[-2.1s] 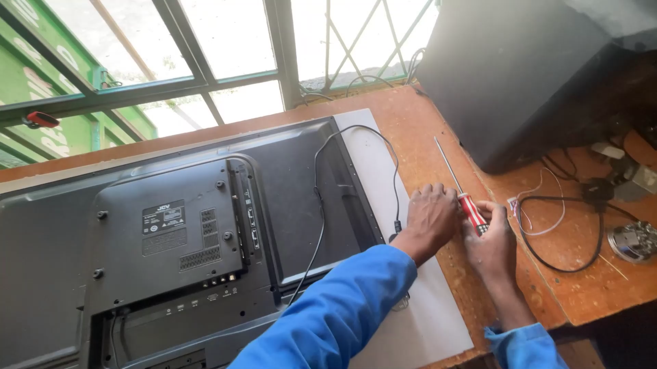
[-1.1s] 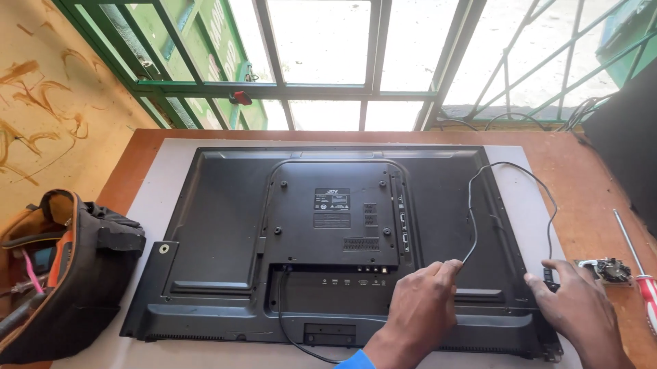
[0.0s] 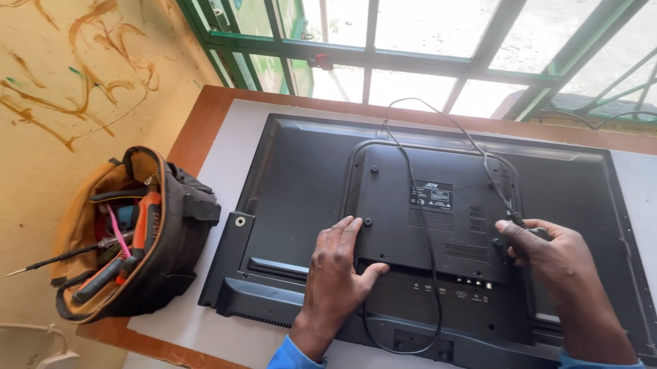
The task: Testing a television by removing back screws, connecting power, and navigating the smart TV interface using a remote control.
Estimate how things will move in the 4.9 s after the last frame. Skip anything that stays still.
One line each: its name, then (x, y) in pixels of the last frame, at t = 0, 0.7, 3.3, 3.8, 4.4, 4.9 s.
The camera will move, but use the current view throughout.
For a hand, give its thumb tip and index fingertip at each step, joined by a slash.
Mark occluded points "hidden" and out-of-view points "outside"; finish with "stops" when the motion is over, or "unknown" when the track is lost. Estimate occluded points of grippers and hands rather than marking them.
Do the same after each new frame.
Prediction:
black power plug with cord: (535, 236) (536, 230) (535, 195) (529, 196) (530, 186) (562, 205)
right hand: (501, 224)/(514, 227) (500, 224)/(508, 235) (499, 202)/(498, 199) (495, 197)/(490, 201) (496, 189)/(497, 193) (535, 205)/(526, 204)

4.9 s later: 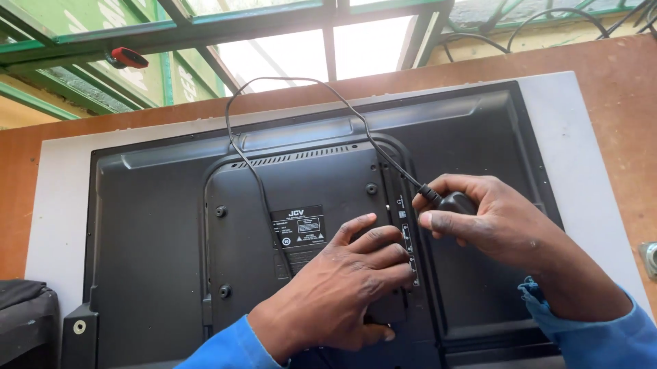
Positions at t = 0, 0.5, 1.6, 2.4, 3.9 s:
black power plug with cord: (455, 205) (522, 262) (546, 326) (553, 336) (356, 273)
left hand: (386, 342)/(409, 285) outside/(421, 290) (405, 195)/(384, 164) (413, 194)/(378, 163) (146, 282)/(95, 258)
right hand: (421, 219)/(414, 212) (484, 257)/(474, 259) (540, 332)/(523, 303) (548, 347)/(525, 304) (308, 294)/(356, 264)

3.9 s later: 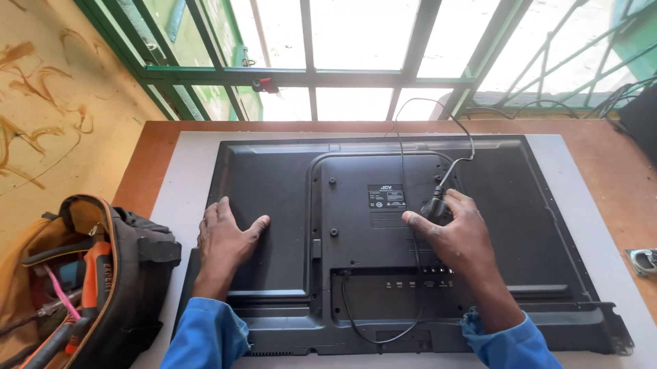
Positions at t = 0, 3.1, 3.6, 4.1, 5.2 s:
black flat-screen television: (385, 234) (213, 231) (262, 229) (428, 151) outside
black power plug with cord: (435, 208) (403, 118) (433, 78) hidden hidden
right hand: (405, 215)/(429, 212) (370, 124)/(364, 116) (406, 84)/(387, 89) (569, 11)/(557, 9) unknown

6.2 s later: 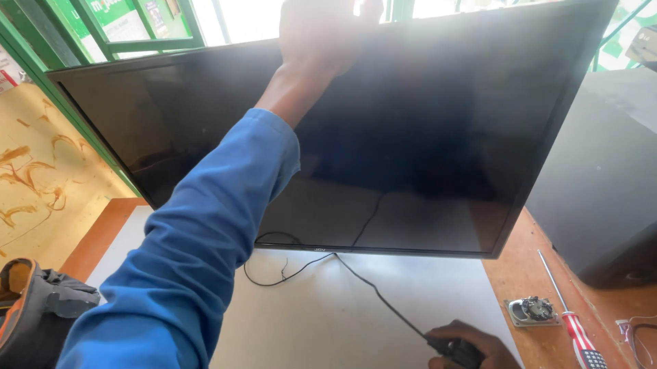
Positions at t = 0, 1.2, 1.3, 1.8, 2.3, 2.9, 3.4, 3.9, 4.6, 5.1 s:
black flat-screen television: (339, 144) (327, 153) (312, 148) (303, 153) (320, 230) (315, 240) (295, 246) stops
black power plug with cord: (459, 352) (520, 205) (513, 207) (512, 193) (512, 184) (467, 197) (495, 275) outside outside outside
right hand: (433, 363)/(426, 342) (517, 194)/(505, 195) (514, 192)/(504, 202) (496, 158)/(492, 151) (490, 180)/(501, 197) (447, 194)/(471, 208) (480, 287)/(470, 284) unknown

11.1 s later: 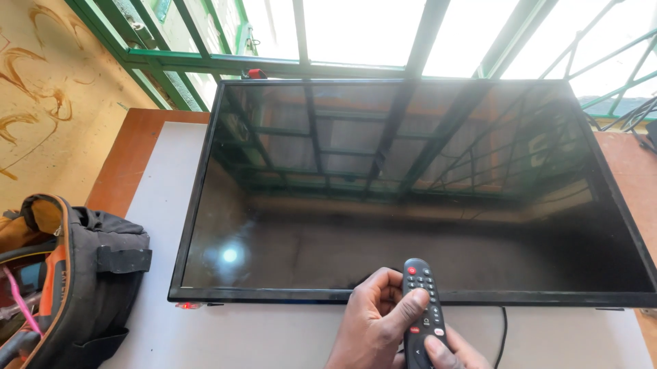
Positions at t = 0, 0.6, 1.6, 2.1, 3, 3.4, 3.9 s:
black remote control: (422, 323) outside outside outside outside outside outside
left hand: (425, 292)/(419, 296) (283, 313)/(298, 314) outside/(184, 350) (149, 367)/(176, 347) (154, 353)/(179, 337) (162, 351)/(186, 336) (159, 352)/(181, 333)
right hand: (430, 337)/(403, 319) (289, 326)/(275, 359) (173, 357)/outside (159, 346)/outside (150, 339)/(135, 366) (160, 336)/(147, 364) (158, 334)/(149, 363)

